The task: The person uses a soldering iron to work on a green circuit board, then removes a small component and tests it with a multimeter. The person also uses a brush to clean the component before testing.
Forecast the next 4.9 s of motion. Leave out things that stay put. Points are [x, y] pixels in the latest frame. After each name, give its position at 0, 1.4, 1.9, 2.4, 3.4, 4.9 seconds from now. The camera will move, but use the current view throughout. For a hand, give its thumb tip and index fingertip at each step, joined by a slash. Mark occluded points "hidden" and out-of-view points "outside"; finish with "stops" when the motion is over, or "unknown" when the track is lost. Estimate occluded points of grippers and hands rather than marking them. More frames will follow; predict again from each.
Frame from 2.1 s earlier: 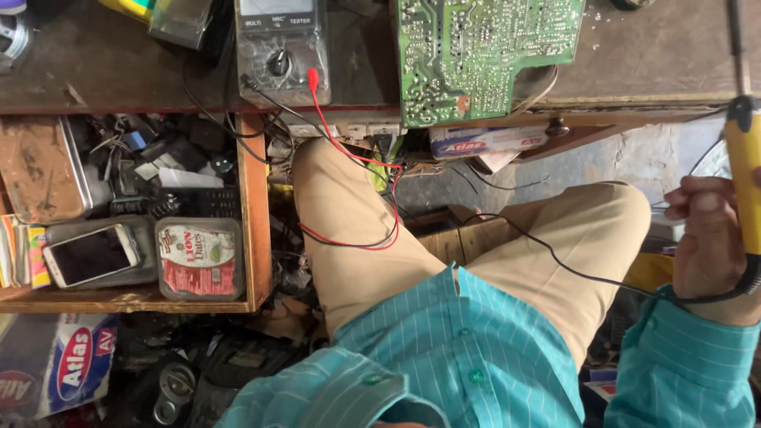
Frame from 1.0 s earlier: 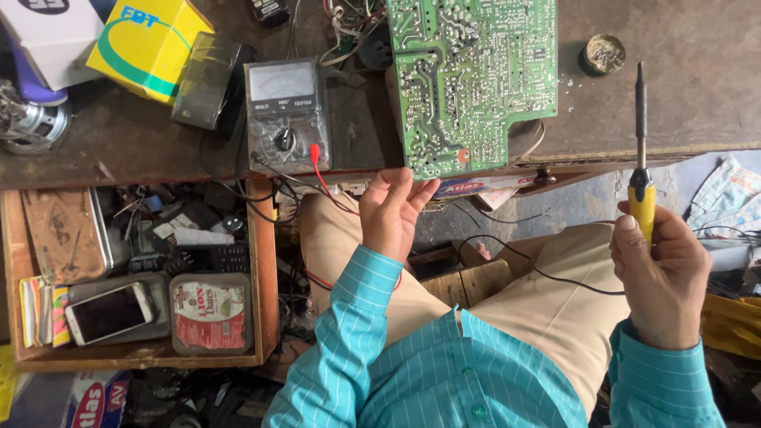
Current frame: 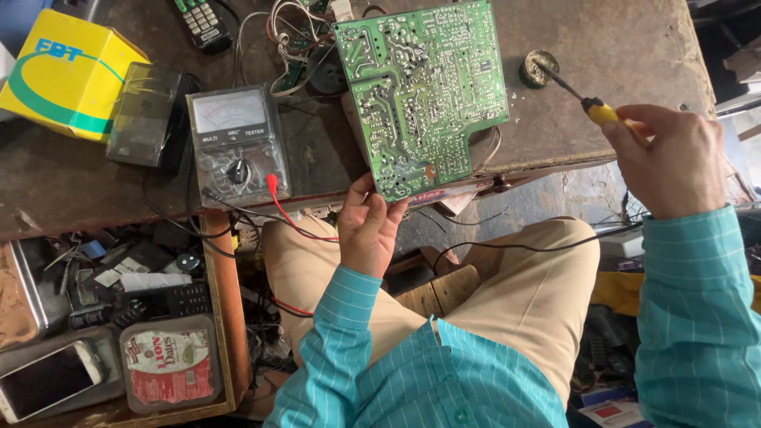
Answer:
yellow-handled soldering iron: [596, 109] [491, 232] [492, 229] [493, 230] [513, 224] [497, 218]
left hand: [376, 198]/[378, 173] [392, 204]/[385, 175] [395, 201]/[390, 173] [408, 202]/[391, 176] stops
right hand: [609, 121]/[622, 113] [513, 254]/[512, 232] [514, 247]/[507, 230] [514, 247]/[509, 232] [532, 247]/[530, 225] [522, 235]/[511, 217]

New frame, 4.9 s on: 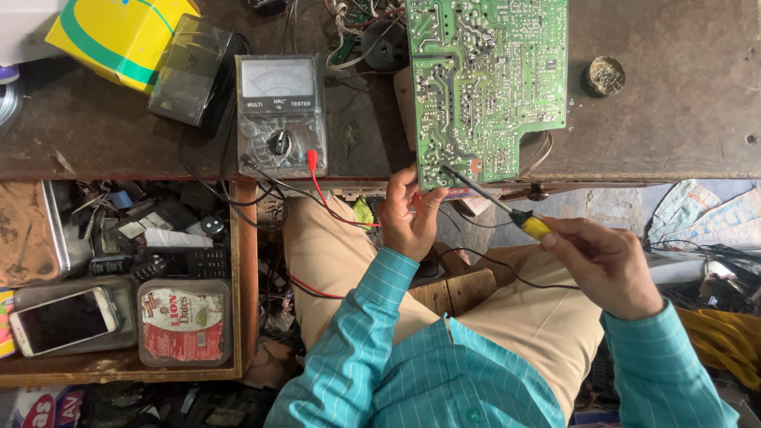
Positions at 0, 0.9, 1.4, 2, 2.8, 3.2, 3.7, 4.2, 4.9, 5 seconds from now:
yellow-handled soldering iron: [528, 222] [530, 227] [732, 215] [556, 245] [527, 243] [531, 230] stops
left hand: [443, 190]/[424, 166] [437, 196]/[411, 163] [423, 194]/[399, 160] [440, 184]/[416, 155] [441, 186]/[418, 162] [439, 186]/[417, 161] [442, 185]/[419, 159] stops
right hand: [552, 242]/[543, 223] [564, 248]/[554, 228] [726, 254]/[738, 231] [576, 271]/[582, 247] [552, 268]/[548, 245] [556, 251]/[550, 229] stops

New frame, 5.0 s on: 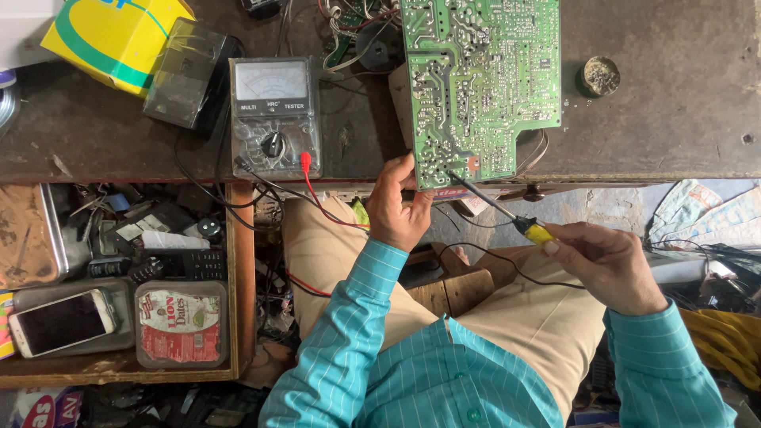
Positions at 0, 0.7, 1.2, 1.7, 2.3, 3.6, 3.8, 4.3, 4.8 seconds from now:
yellow-handled soldering iron: [529, 228] [542, 228] [549, 227] [534, 230] [555, 212] [639, 215] [638, 212] [541, 237] [538, 236]
green circuit board with notched corner: [482, 84] [484, 80] [484, 81] [486, 80] [493, 70] [470, 70] [480, 70] [483, 80] [483, 80]
left hand: [438, 180]/[413, 153] [435, 174]/[417, 149] [429, 173]/[416, 150] [429, 174]/[415, 150] [447, 161]/[426, 128] [427, 177]/[420, 152] [411, 165]/[420, 156] [416, 168]/[424, 164] [419, 170]/[432, 160]
right hand: [554, 251]/[547, 231] [568, 249]/[559, 229] [576, 250]/[570, 229] [563, 253]/[554, 231] [587, 234]/[572, 216] [663, 258]/[674, 238] [650, 255]/[657, 234] [566, 264]/[569, 238] [564, 257]/[555, 237]

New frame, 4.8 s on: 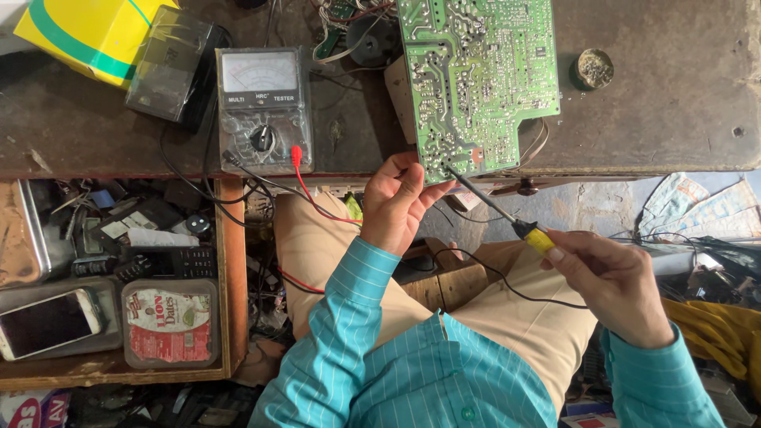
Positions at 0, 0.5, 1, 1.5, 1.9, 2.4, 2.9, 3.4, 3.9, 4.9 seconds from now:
yellow-handled soldering iron: [531, 234] [535, 233] [550, 227] [536, 234] [532, 238] [542, 229] [538, 226] [532, 227] [528, 221] [538, 216]
left hand: [414, 169]/[427, 159] [415, 167]/[433, 155] [415, 167]/[432, 157] [415, 167]/[433, 155] [416, 167]/[428, 162] [416, 167]/[428, 160] [420, 167]/[431, 153] [420, 169]/[432, 155] [416, 167]/[431, 158] [445, 171]/[436, 152]
right hand: [558, 255]/[549, 235] [563, 254]/[553, 236] [578, 252]/[573, 231] [562, 255]/[552, 237] [558, 260]/[548, 242] [566, 255]/[564, 230] [563, 251]/[560, 230] [554, 250]/[550, 230] [558, 242]/[542, 225] [566, 234]/[551, 221]

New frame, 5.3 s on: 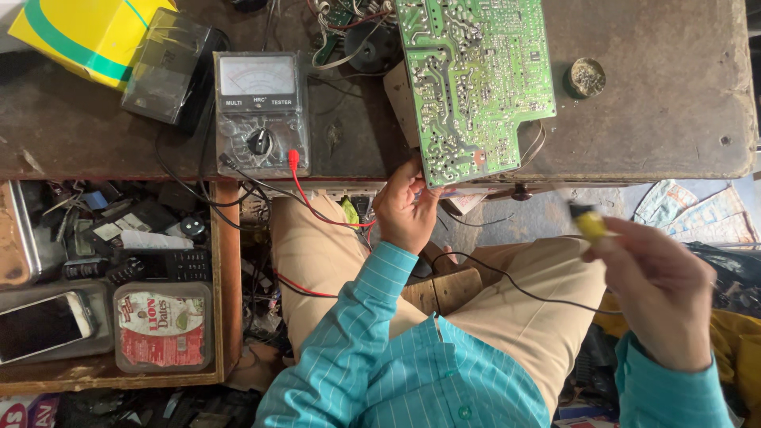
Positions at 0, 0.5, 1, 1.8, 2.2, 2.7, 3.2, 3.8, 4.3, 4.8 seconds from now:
yellow-handled soldering iron: [585, 218] [598, 264] [527, 238] [522, 242] [524, 245] [534, 242] [543, 236] [546, 231] [654, 231] [658, 242]
left hand: [444, 178]/[430, 156] [433, 176]/[420, 160] [433, 177]/[424, 160] [437, 179]/[425, 162] [430, 175]/[424, 165] [430, 172]/[421, 172] [434, 178]/[421, 171] [418, 171]/[415, 168] [440, 175]/[417, 152] [437, 170]/[429, 155]
right hand: [604, 244]/[600, 220] [599, 282]/[613, 258] [553, 267]/[560, 241] [546, 266]/[537, 249] [548, 273]/[548, 250] [555, 270]/[563, 246] [567, 273]/[571, 243] [575, 270]/[578, 240] [647, 259]/[648, 248] [647, 273]/[651, 259]

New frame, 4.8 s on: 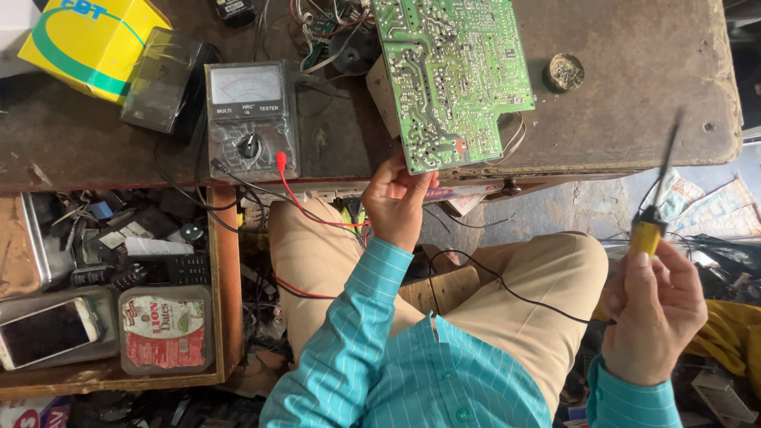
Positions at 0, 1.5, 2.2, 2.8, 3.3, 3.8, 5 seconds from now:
small dark electronic component: hidden [466, 164] [369, 117] [292, 116] outside outside outside
left hand: [428, 168]/[420, 153] [457, 171]/[471, 144] [364, 135]/[361, 103] [293, 133]/[286, 101] outside outside outside
right hand: [638, 257]/[643, 243] [477, 170]/[476, 165] outside outside outside outside outside

